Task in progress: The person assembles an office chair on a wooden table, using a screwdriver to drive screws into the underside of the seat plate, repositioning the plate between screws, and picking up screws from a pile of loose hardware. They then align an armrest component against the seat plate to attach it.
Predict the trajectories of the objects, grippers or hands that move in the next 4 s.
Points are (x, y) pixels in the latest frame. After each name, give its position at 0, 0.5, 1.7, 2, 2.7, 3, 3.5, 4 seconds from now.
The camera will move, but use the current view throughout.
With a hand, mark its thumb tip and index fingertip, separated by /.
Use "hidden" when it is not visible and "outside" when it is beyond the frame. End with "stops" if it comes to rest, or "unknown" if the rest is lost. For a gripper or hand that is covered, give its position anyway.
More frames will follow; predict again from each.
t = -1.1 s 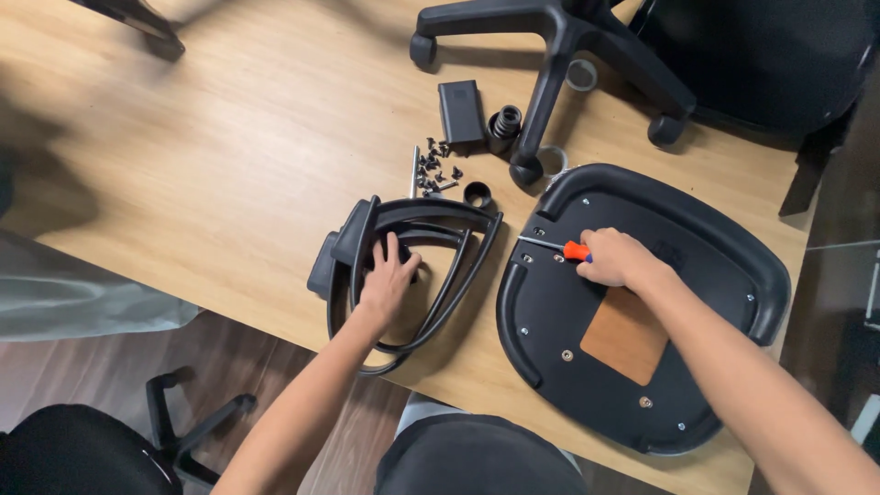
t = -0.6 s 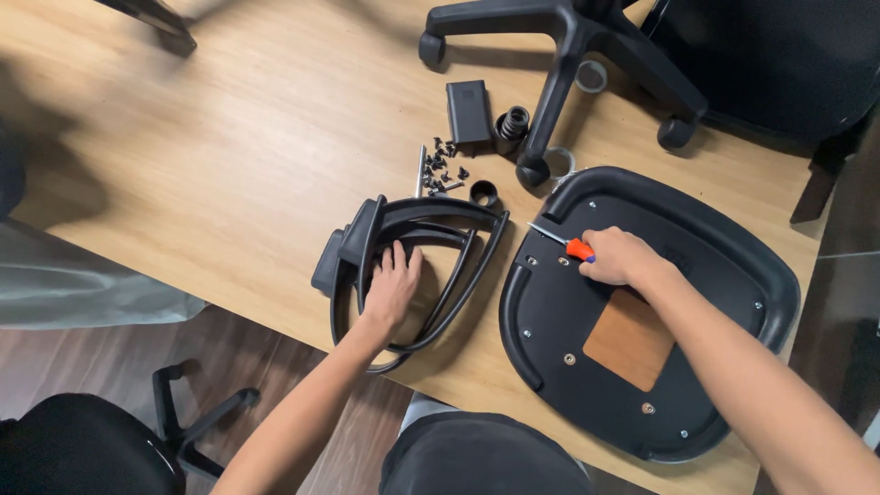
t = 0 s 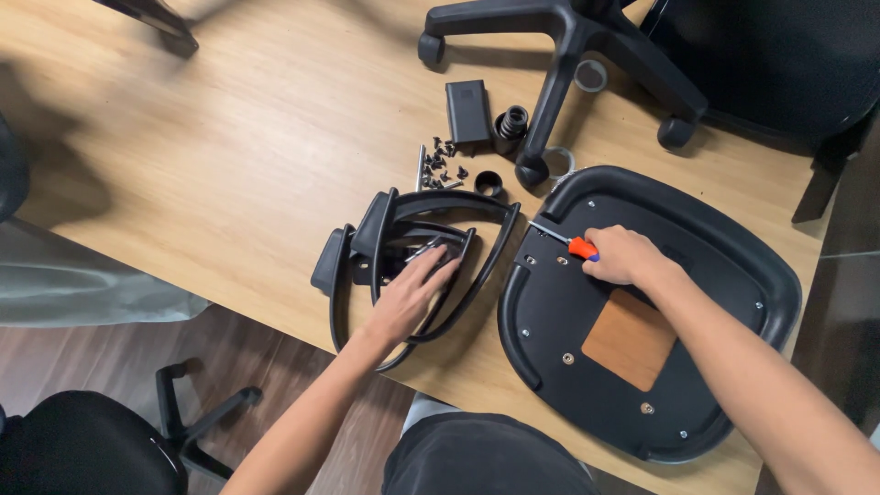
orange and blue screwdriver: (583, 247) (625, 251) (635, 269) stops
black metal mounting bracket: (428, 256) (483, 226) (541, 243) (579, 230) (554, 274) (537, 281) stops
left hand: (422, 288)/(454, 255) (463, 222)/(457, 192) (530, 222)/(526, 217) (522, 257)/(518, 239) (518, 302)/(514, 268) (517, 276)/(509, 258) (523, 273)/(507, 250) (527, 276)/(508, 254)
right hand: (589, 268)/(593, 248) (634, 270)/(646, 259) (553, 230)/(552, 224) (596, 227)/(599, 202) (569, 281)/(572, 245) (556, 289)/(564, 265) (562, 283)/(569, 264) (566, 284)/(575, 268)

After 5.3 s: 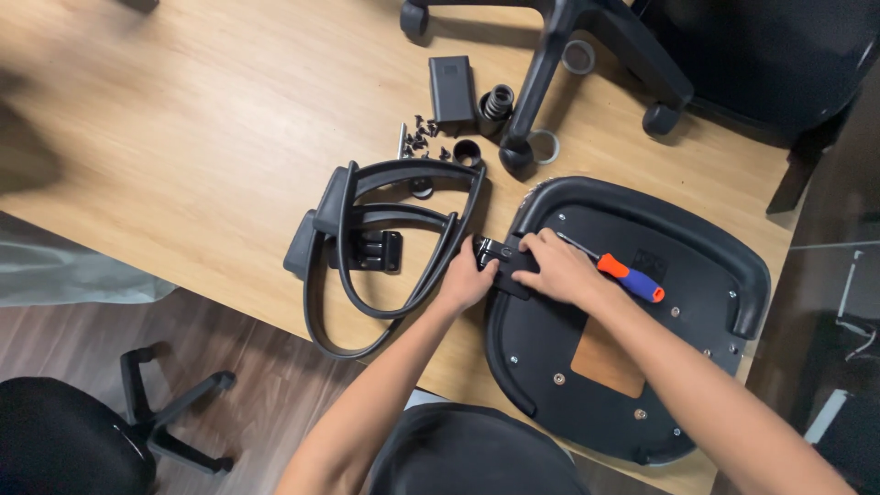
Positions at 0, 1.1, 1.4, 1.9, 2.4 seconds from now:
black metal mounting bracket: (505, 265) (490, 255) (488, 252) (484, 245) (476, 252)
left hand: (497, 262)/(471, 233) (474, 282)/(470, 236) (472, 286)/(467, 238) (474, 263)/(472, 233) (406, 173)/(402, 146)
right hand: (517, 277)/(526, 249) (492, 256)/(495, 232) (494, 244)/(495, 225) (492, 215)/(487, 203) (450, 172)/(442, 150)

